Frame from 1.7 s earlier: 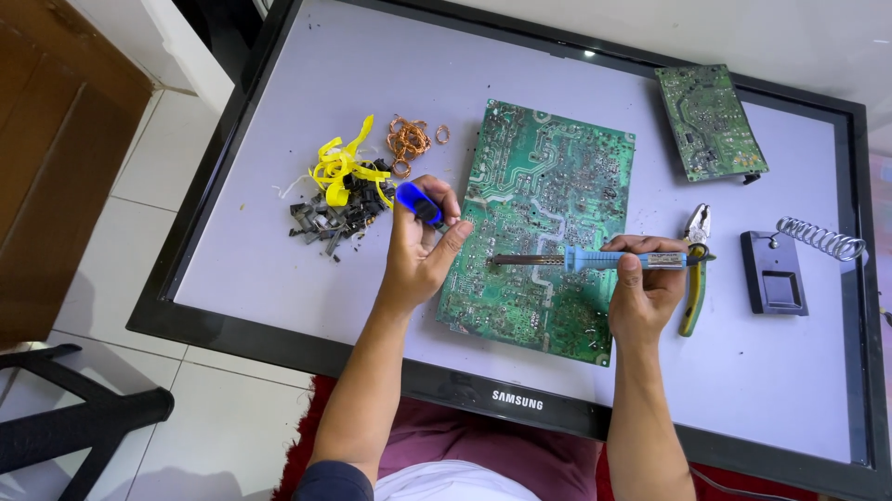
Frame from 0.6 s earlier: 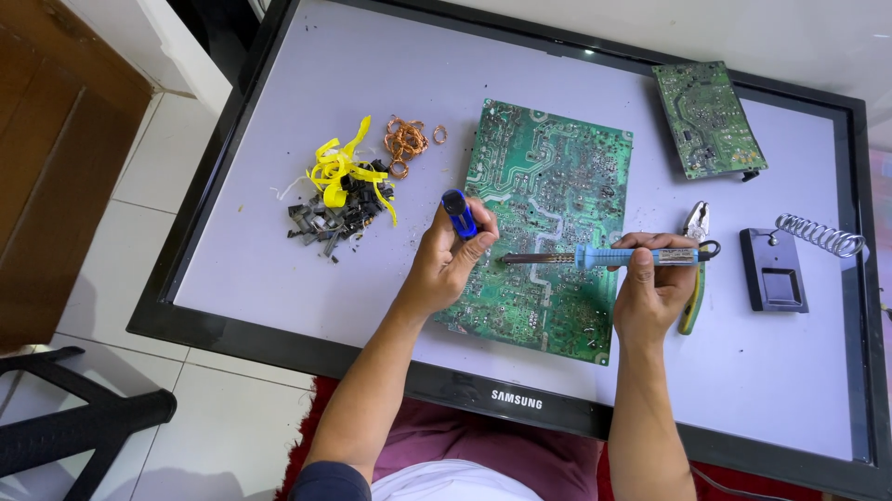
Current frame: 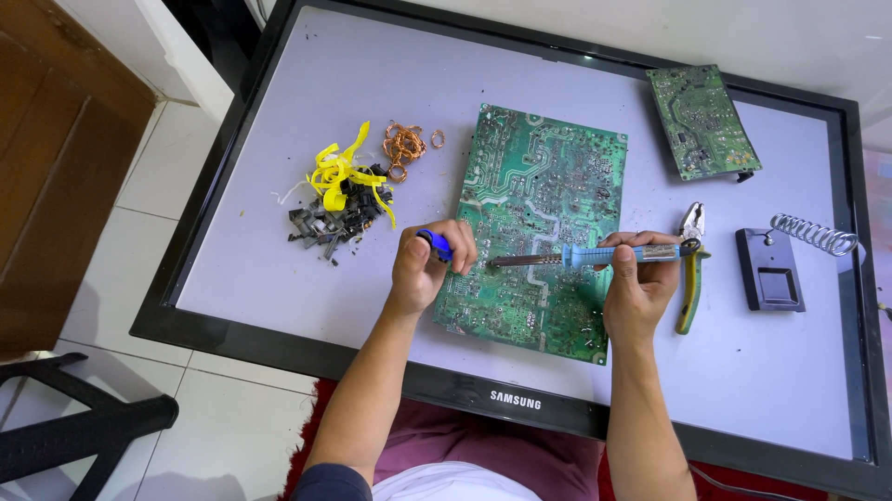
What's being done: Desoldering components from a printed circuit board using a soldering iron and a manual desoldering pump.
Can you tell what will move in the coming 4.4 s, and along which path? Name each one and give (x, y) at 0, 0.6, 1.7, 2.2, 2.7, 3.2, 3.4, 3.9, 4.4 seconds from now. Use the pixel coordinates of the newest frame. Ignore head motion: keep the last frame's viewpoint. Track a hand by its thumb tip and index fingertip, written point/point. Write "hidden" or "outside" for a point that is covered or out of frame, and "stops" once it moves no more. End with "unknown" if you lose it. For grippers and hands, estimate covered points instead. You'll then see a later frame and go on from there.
blue desoldering pump: (440, 249) (445, 220) (431, 216) (442, 219) (427, 234) (438, 231) (446, 221) (423, 217) (439, 223)
left hand: (416, 241)/(458, 272) (449, 216)/(474, 209) (453, 211)/(440, 196) (464, 216)/(455, 204) (374, 232)/(443, 245) (438, 227)/(466, 238) (455, 224)/(478, 225) (426, 215)/(445, 213) (440, 221)/(461, 220)
right hand: (627, 244)/(637, 244) (611, 250)/(629, 249) (609, 241)/(625, 245) (644, 237)/(654, 244) (637, 238)/(644, 242) (614, 243)/(631, 243) (610, 247)/(634, 244) (610, 275)/(638, 249) (637, 253)/(658, 243)

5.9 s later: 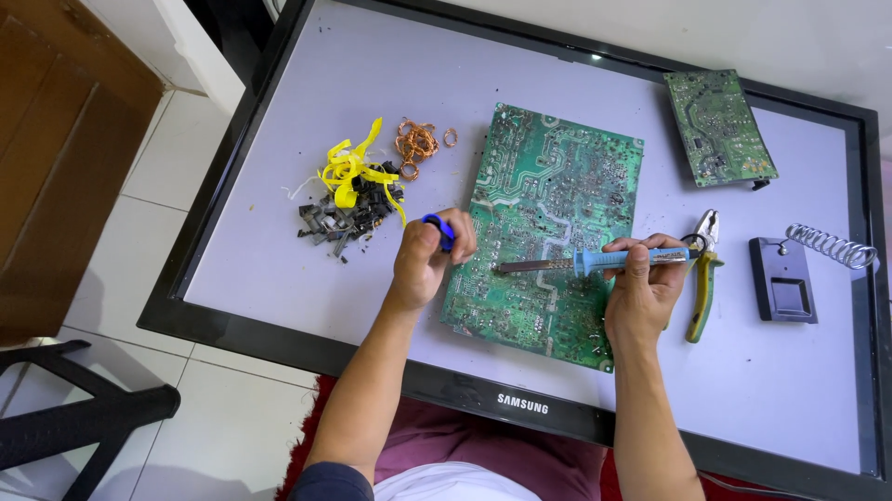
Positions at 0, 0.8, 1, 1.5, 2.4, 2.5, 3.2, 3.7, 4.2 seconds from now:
blue desoldering pump: (442, 235) (431, 213) (445, 226) (468, 231) (443, 228) (436, 233) (453, 221) (435, 227) (456, 229)
left hand: (434, 225)/(458, 260) (433, 207)/(451, 207) (443, 220)/(461, 219) (475, 234)/(492, 231) (428, 227)/(461, 238) (414, 227)/(457, 252) (462, 225)/(479, 228) (435, 221)/(449, 225) (469, 237)/(480, 232)

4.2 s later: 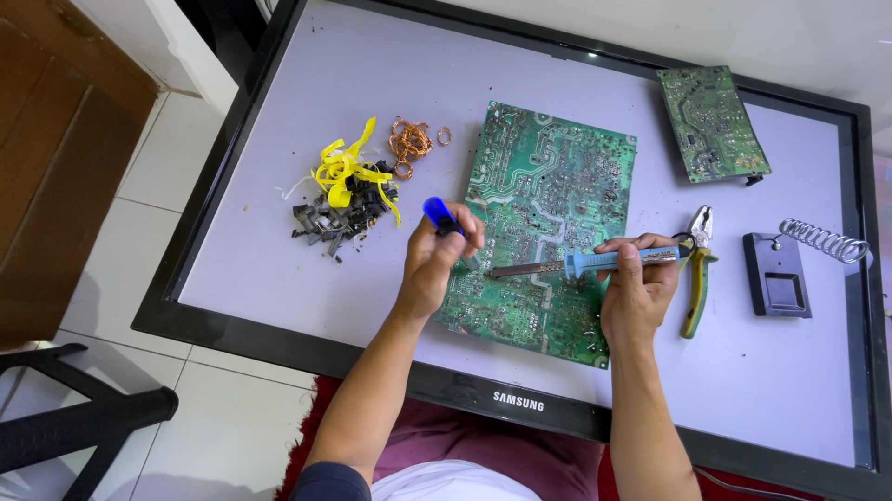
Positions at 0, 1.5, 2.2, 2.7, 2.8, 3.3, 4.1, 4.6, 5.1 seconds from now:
blue soldering iron: (585, 263) (577, 262) (593, 263) (599, 262) (602, 262) (574, 266) (572, 276) (575, 265) (591, 262)
left hand: (461, 235)/(473, 230) (460, 223)/(477, 230) (465, 226)/(457, 215) (482, 227)/(479, 221) (483, 229)/(480, 223) (427, 230)/(462, 241) (457, 226)/(473, 231) (465, 229)/(455, 209) (477, 239)/(471, 230)
right hand: (633, 244)/(640, 247) (614, 253)/(630, 253) (646, 245)/(650, 245) (657, 243)/(659, 245) (660, 242)/(661, 245) (622, 245)/(624, 246) (606, 260)/(628, 259) (609, 243)/(627, 248) (639, 237)/(644, 243)

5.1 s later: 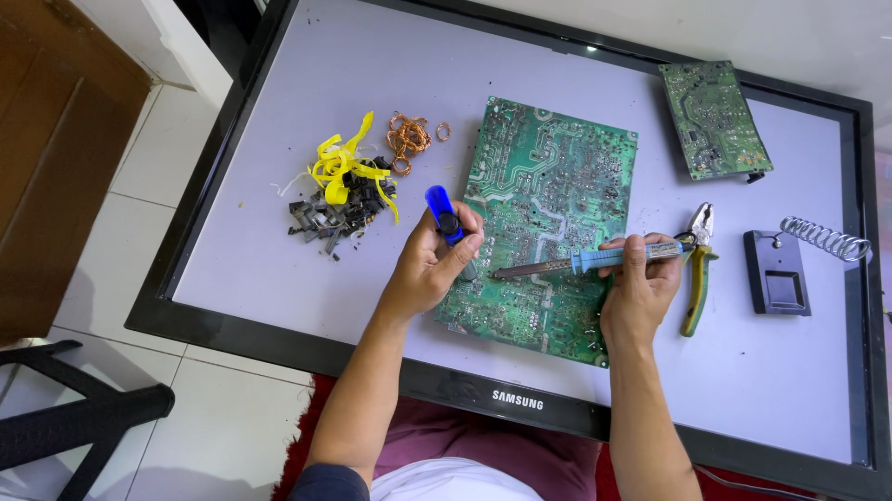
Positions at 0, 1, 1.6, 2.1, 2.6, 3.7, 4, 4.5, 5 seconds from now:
blue soldering iron: (591, 260) (582, 262) (577, 265) (577, 267) (577, 271) (587, 266) (577, 267) (572, 276) (551, 269)
blue desoldering pump: (449, 227) (439, 225) (426, 243) (450, 229) (434, 226) (442, 229) (438, 252) (432, 239) (423, 227)
left hand: (477, 238)/(471, 229) (470, 232)/(464, 220) (413, 237)/(442, 269) (456, 229)/(478, 229) (462, 236)/(455, 214) (474, 238)/(471, 220) (409, 261)/(465, 271) (434, 236)/(464, 256) (428, 221)/(449, 217)
right hand: (641, 236)/(645, 242) (632, 239)/(637, 242) (618, 244)/(633, 245) (615, 247)/(635, 249) (613, 253)/(638, 257) (635, 243)/(649, 247) (622, 244)/(635, 247) (603, 256)/(630, 261) (558, 249)/(589, 254)

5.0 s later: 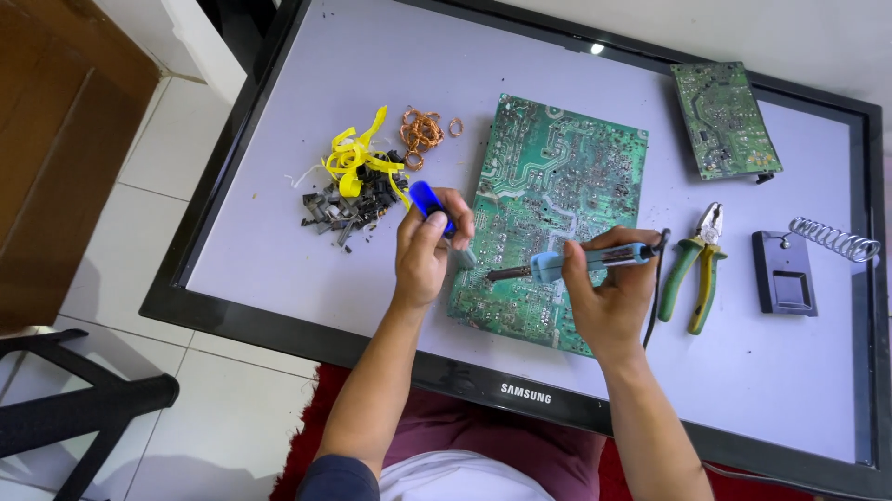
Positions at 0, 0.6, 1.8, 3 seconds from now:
blue soldering iron: (564, 264) (552, 275) (596, 267) (576, 270)
left hand: (444, 214)/(464, 211) (466, 229)/(455, 204) (442, 232)/(457, 222) (422, 224)/(448, 222)
right hand: (572, 245)/(603, 249) (549, 259)/(575, 262) (639, 240)/(640, 246) (617, 253)/(620, 255)

